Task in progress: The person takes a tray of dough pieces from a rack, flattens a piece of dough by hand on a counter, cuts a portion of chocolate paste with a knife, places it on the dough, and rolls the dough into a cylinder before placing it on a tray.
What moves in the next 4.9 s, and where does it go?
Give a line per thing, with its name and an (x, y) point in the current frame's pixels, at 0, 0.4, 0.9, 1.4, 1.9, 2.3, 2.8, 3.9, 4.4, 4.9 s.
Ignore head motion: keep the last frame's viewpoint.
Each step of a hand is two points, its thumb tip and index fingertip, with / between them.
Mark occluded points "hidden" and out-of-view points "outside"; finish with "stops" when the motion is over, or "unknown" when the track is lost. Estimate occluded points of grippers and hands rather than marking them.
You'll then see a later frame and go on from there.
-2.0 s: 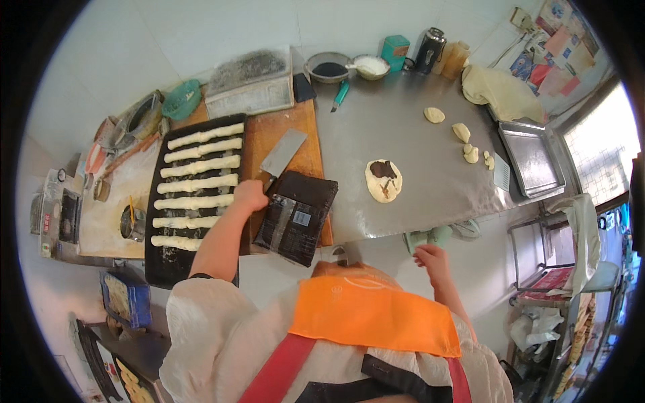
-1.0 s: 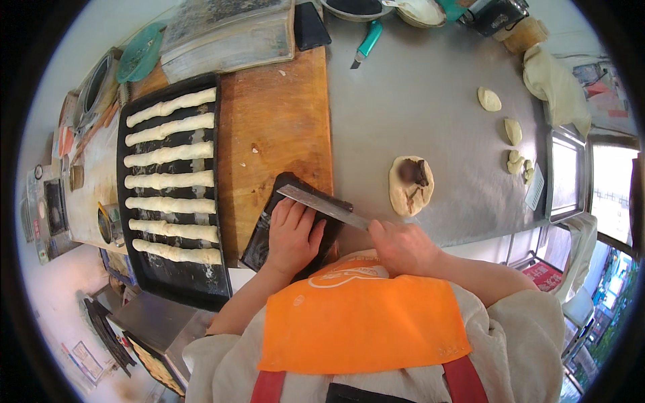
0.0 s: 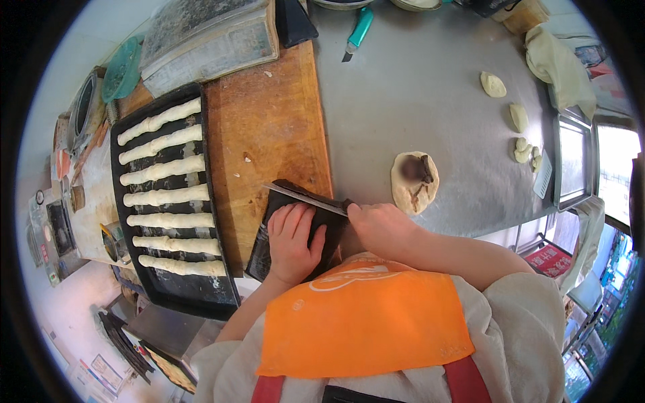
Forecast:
cleaver with wooden handle: (317, 203) (310, 195) (277, 120) stops
small slice of chocolate paste: hidden (285, 174) (286, 171) (308, 177) (404, 194) (406, 195) (408, 197) (408, 197) (406, 197) hidden
small slice of chocolate paste: hidden (322, 186) (322, 186) (388, 193) (411, 180) (408, 180) stops
left hand: (320, 229)/(312, 209) (320, 230)/(314, 212) (278, 175)/(267, 162) (305, 182)/(292, 161) (401, 199)/(389, 189) (404, 213)/(398, 184) (353, 206)/(345, 182) (383, 224)/(381, 205) (400, 206)/(396, 190) (399, 205)/(400, 195)
right hand: (373, 238)/(369, 225) (355, 213)/(354, 205) (314, 152)/(326, 140) (385, 191)/(385, 183) (427, 182)/(425, 172) (403, 221)/(398, 187) (441, 199)/(441, 180) (419, 214)/(421, 210) (412, 209)/(414, 195) (413, 205)/(413, 193)

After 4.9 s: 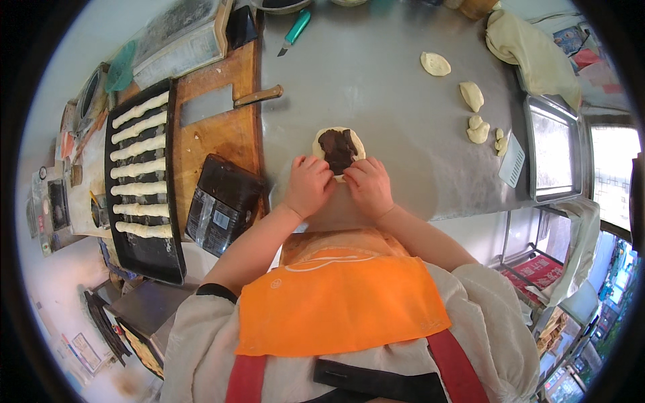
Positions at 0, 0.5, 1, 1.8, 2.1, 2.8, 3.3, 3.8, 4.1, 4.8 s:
piece of pale dough: (339, 154) (333, 149) (344, 127) (381, 157) (388, 152) (430, 184) (468, 149) (445, 155) (458, 159) (455, 147)
left hand: (330, 182)/(330, 172) (348, 209)/(349, 179) (339, 150)/(340, 112) (390, 190)/(386, 153) (393, 200)/(390, 174) (430, 220)/(436, 191) (449, 187)/(446, 168) (443, 192)/(438, 166) (441, 194)/(433, 177) (432, 196)/(427, 183)
right hand: (346, 183)/(345, 171) (332, 129)/(337, 112) (369, 172)/(376, 156) (369, 142)/(368, 114) (392, 128)/(387, 106) (435, 167)/(412, 130) (445, 154)/(446, 135) (442, 143)/(433, 126) (471, 122)/(458, 108) (449, 140)/(446, 132)

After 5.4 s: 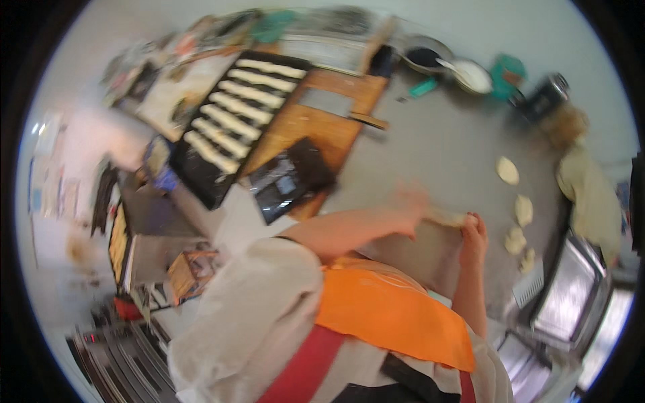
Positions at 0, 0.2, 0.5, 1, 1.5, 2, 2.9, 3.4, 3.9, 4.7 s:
piece of pale dough: (441, 217) (443, 202) (431, 231) (430, 236) (436, 226) (435, 230) (191, 206) (185, 160) (185, 160) (196, 156)
left hand: (418, 231)/(430, 202) (432, 195)/(432, 176) (410, 239)/(418, 209) (421, 247)/(427, 216) (417, 213)/(416, 186) (407, 232)/(412, 201) (183, 181)/(186, 185) (182, 159)/(185, 149) (187, 167)/(191, 152) (208, 154)/(211, 149)
right hand: (472, 220)/(477, 213) (437, 208)/(444, 193) (416, 246)/(438, 223) (415, 253)/(440, 229) (436, 239)/(461, 213) (441, 250)/(457, 228) (219, 210)/(223, 206) (197, 176)/(197, 160) (203, 174)/(201, 162) (283, 260)/(290, 251)

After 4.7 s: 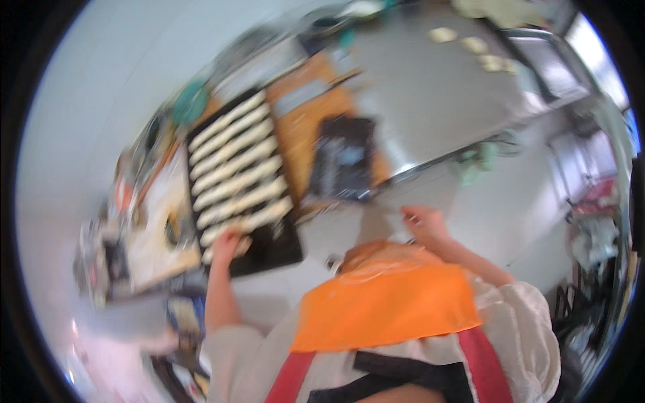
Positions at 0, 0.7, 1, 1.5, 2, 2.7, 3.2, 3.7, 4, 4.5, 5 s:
cleaver with wooden handle: (312, 92) (312, 92) (312, 92) (312, 92) (312, 92) (312, 92) (312, 92) (312, 92) (312, 92) (309, 93) (343, 111)
piece of pale dough: (442, 34) (442, 34) (433, 38) (416, 111) (415, 110) (413, 114) stops
left hand: (239, 239)/(237, 234) (373, 103)/(372, 94) (421, 147)/(417, 140) (424, 152)/(418, 147) (413, 144)/(404, 132) (422, 132)/(405, 110) (432, 157)/(419, 134) (416, 129)/(402, 110) (421, 137)/(405, 118) (338, 138)/(334, 126) (347, 145)/(340, 134)
right hand: (403, 220)/(399, 210) (458, 75)/(462, 63) (426, 48)/(432, 41) (419, 127)/(399, 110) (420, 146)/(405, 119) (426, 137)/(410, 111) (442, 160)/(428, 135) (417, 127)/(405, 106) (433, 137)/(420, 117) (343, 94)/(328, 85) (402, 121)/(402, 110)

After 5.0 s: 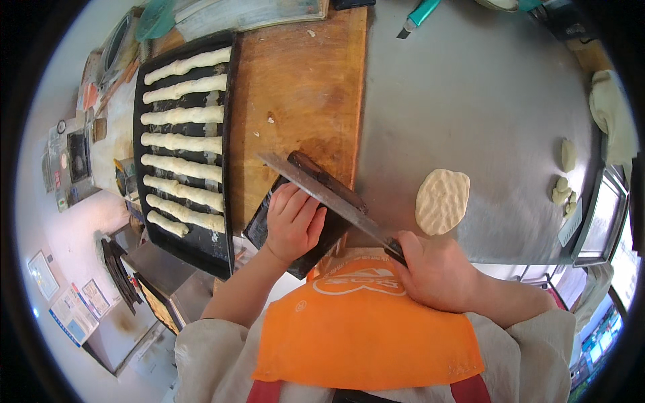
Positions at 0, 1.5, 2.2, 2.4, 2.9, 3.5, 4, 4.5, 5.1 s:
cleaver with wooden handle: (331, 198) (338, 203) (337, 189) (334, 185) (309, 85) stops
long slice of chocolate paste: hidden hidden (310, 172) (310, 172) (325, 166) (361, 188) (466, 199) (460, 212) (460, 212)
left hand: (321, 209)/(320, 193) (318, 205)/(317, 191) (321, 205)/(320, 190) (320, 205)/(319, 191) (307, 148)/(296, 124) (338, 160)/(332, 143) (442, 201)/(450, 173) (429, 196)/(425, 161) (422, 232)/(435, 201)
right hand: (400, 262)/(411, 252) (393, 257)/(400, 251) (387, 244)/(401, 235) (379, 236)/(391, 226) (358, 113)/(361, 100) (374, 173)/(378, 155) (454, 179)/(453, 165) (458, 208)/(460, 200) (436, 222)/(445, 200)

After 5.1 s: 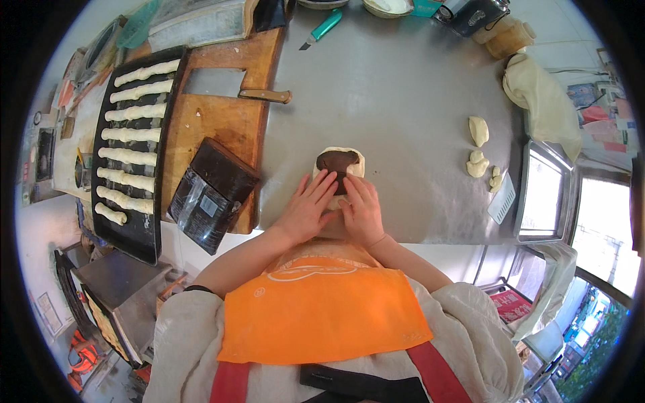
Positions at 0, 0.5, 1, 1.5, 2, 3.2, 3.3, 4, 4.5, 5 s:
piece of pale dough: (339, 177) (339, 177) (339, 177) (338, 177) (339, 174) (368, 187) (368, 186) (349, 173) (338, 170) (362, 166)
left hand: (330, 215)/(337, 182) (338, 198)/(333, 161) (341, 197)/(344, 161) (324, 210)/(324, 196) (318, 187)/(314, 180) (373, 198)/(373, 188) (367, 189)/(372, 185) (356, 216)/(359, 190) (351, 191)/(345, 175) (348, 207)/(355, 197)
right hand: (343, 204)/(346, 181) (354, 190)/(357, 167) (350, 190)/(351, 175) (344, 213)/(347, 196) (339, 201)/(345, 190) (402, 185)/(406, 170) (385, 184)/(387, 161) (344, 158)/(347, 124) (343, 154)/(341, 133) (358, 155)/(356, 136)

